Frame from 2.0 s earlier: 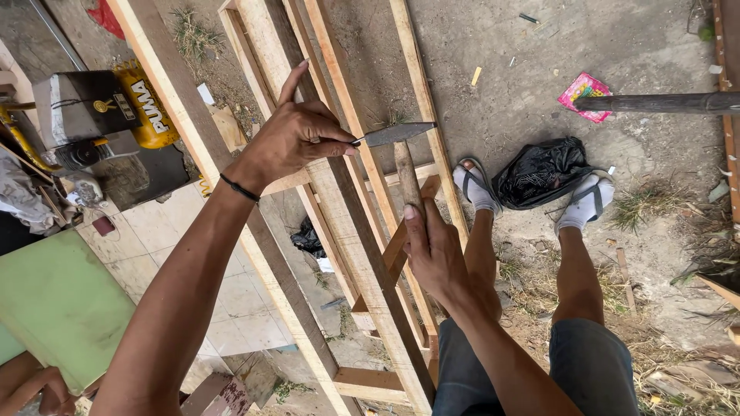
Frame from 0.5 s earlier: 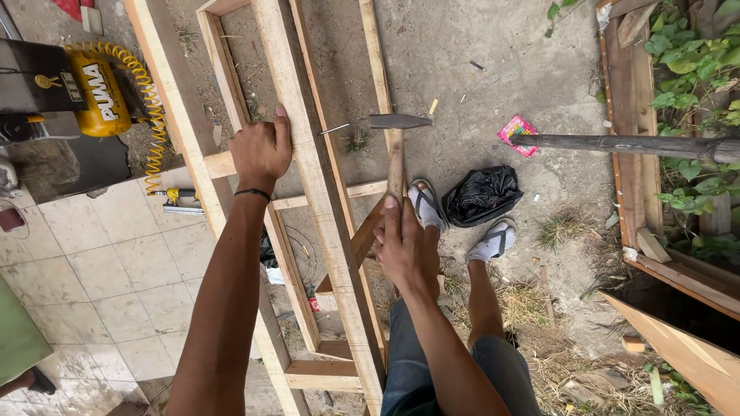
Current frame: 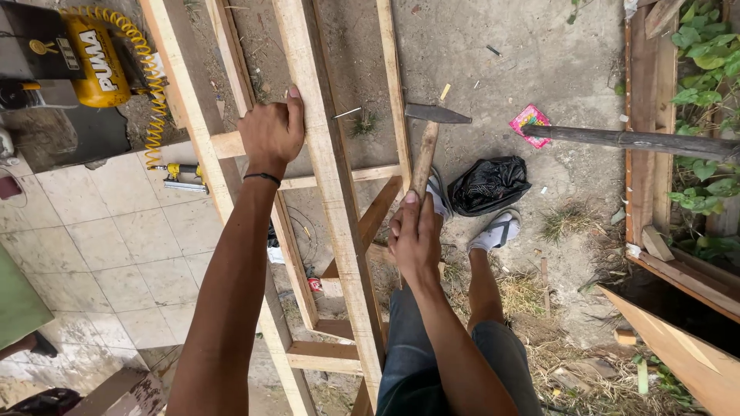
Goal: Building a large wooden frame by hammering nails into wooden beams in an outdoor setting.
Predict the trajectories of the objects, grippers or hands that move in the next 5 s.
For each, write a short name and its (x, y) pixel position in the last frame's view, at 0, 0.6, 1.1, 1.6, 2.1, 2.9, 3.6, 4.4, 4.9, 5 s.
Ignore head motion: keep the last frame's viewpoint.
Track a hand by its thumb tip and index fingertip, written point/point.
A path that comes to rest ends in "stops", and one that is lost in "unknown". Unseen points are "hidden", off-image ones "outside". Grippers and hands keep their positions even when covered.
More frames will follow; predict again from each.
wooden-handled hammer: (425, 156) (424, 163) (390, 173) (608, 196) (414, 152) (388, 158) (400, 156) (390, 153) (477, 153) (359, 170)
left hand: (292, 95)/(288, 138) (295, 96)/(289, 142) (295, 95)/(288, 138) (291, 92)/(287, 135) (291, 90)/(285, 132) (210, 103)/(182, 101) (222, 98)/(200, 94) (282, 105)/(277, 134) (281, 106)/(280, 138) (281, 103)/(282, 132)
right hand: (406, 200)/(397, 211) (395, 199)/(390, 210) (410, 213)/(411, 214) (498, 197)/(470, 193) (428, 193)/(412, 202) (380, 202)/(368, 207) (386, 207)/(376, 220) (411, 197)/(395, 214) (420, 192)/(403, 195) (374, 207)/(367, 216)

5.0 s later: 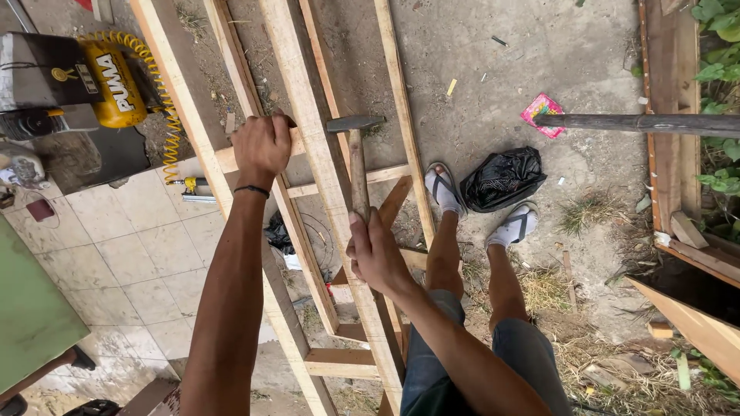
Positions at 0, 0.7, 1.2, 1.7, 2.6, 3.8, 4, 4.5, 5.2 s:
wooden-handled hammer: (357, 173) (529, 259) (539, 249) (533, 251) (518, 267) (465, 227) (464, 221) (399, 163) (384, 164)
steel nail: hidden hidden hidden (498, 184) (356, 124) (351, 126) (354, 126) (355, 129) (349, 128)
left hand: (278, 111)/(282, 140) (489, 190)/(487, 190) (489, 186)/(481, 186) (505, 193)/(497, 184) (355, 132)/(356, 126) (344, 124)/(350, 118) (346, 128)/(354, 119) (340, 137)/(357, 131) (340, 136)/(354, 132)
right hand: (374, 209)/(369, 219) (520, 278)/(516, 279) (539, 276)/(529, 286) (525, 271)/(522, 278) (509, 278)/(509, 277) (453, 251)/(455, 257) (462, 244)/(452, 250) (390, 212)/(376, 214) (382, 216)/(372, 218)

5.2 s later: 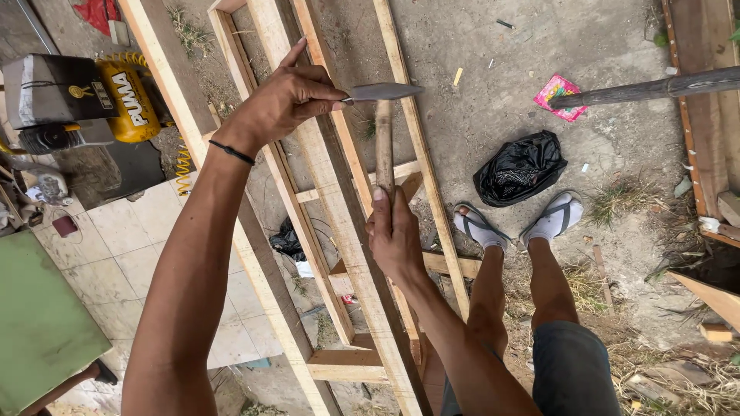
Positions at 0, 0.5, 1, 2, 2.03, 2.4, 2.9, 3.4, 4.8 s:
wooden-handled hammer: (384, 143) (415, 146) (565, 148) (396, 145) (394, 152) (400, 164) (407, 145) (382, 150) (424, 136)
left hand: (334, 113)/(349, 109) (270, 89)/(252, 47) (226, 197)/(233, 211) (224, 193)/(230, 205) (224, 194)/(230, 206) (224, 192)/(230, 204) (225, 194)/(230, 204) (224, 195)/(231, 207) (226, 187)/(231, 205)
right hand: (385, 201)/(375, 206) (408, 200)/(395, 213) (469, 192)/(447, 196) (415, 155)/(430, 149) (416, 151)/(430, 147) (416, 152)/(433, 139) (407, 190)/(389, 195) (390, 194)/(379, 206) (413, 181)/(396, 193)

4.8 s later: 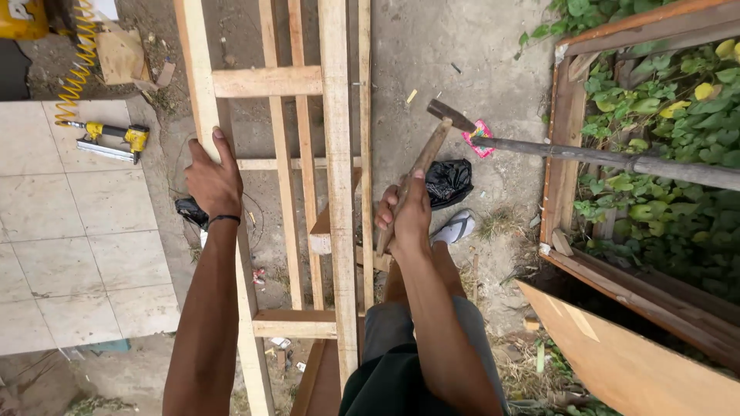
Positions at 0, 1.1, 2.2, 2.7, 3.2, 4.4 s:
wooden-handled hammer: (431, 149) (481, 191) (407, 151) (474, 163) (491, 227) (479, 293)
left hand: (221, 140)/(209, 160) (218, 148)/(208, 170) (219, 147)/(209, 169) (221, 152)/(211, 172) (226, 163)/(206, 164) (348, 259)/(293, 259)
right hand: (415, 180)/(395, 187) (458, 189)/(431, 193) (428, 182)/(407, 197) (449, 181)/(421, 184) (483, 242)/(471, 253) (488, 320)/(493, 313)

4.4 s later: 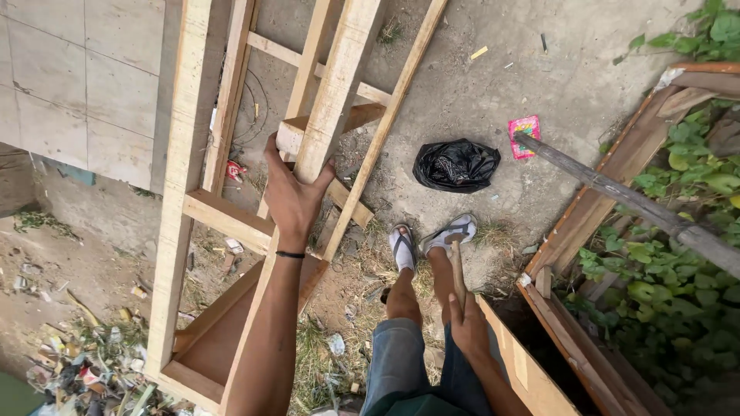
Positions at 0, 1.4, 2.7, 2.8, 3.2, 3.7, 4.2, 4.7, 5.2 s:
wooden-handled hammer: (457, 266) (429, 180) (488, 255) (490, 247) (487, 241) (499, 238) (479, 285) (500, 319) (398, 311)
steel nail: hidden hidden hidden hidden hidden hidden (457, 236) (406, 304) (343, 237)
left hand: (333, 159)/(272, 130) (339, 179)/(312, 151) (473, 188)/(470, 180) (465, 183)/(463, 179) (457, 174)/(453, 162) (453, 170)/(452, 174) (458, 247)/(461, 240) (404, 309)/(407, 296) (339, 241)/(349, 231)
right hand: (452, 294)/(460, 291) (424, 205)/(435, 193) (479, 273)/(475, 274) (481, 265)/(478, 263) (481, 257)/(476, 258) (492, 253)/(486, 255) (479, 293)/(475, 301) (475, 340)/(475, 329) (384, 333)/(382, 329)

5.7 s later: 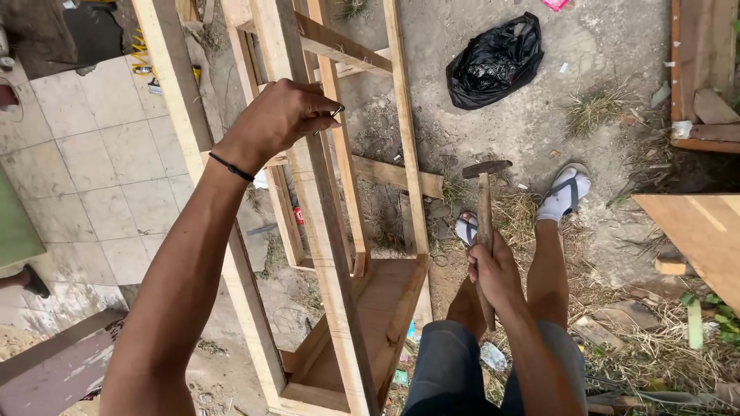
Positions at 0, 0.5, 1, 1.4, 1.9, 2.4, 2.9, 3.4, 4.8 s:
wooden-handled hammer: (484, 210) (431, 172) (412, 155) (383, 168) (388, 162) (411, 166) (547, 195) (445, 161) (626, 245)
steel nail: (336, 111) (344, 117) (342, 121) (343, 122) (346, 118) (330, 126) stops
left hand: (332, 120)/(337, 112) (337, 127)/(344, 118) (334, 129)/(345, 123) (335, 134)/(351, 127) (337, 130)/(347, 125) (190, 123)/(177, 116) (205, 174)/(216, 196) stops
right hand: (475, 246)/(470, 241) (429, 208)/(411, 203) (390, 197)/(377, 206) (387, 206)/(376, 210) (390, 202)/(378, 205) (411, 197)/(395, 207) (451, 196)/(422, 201) (437, 204)/(416, 209) (492, 234)/(459, 219)

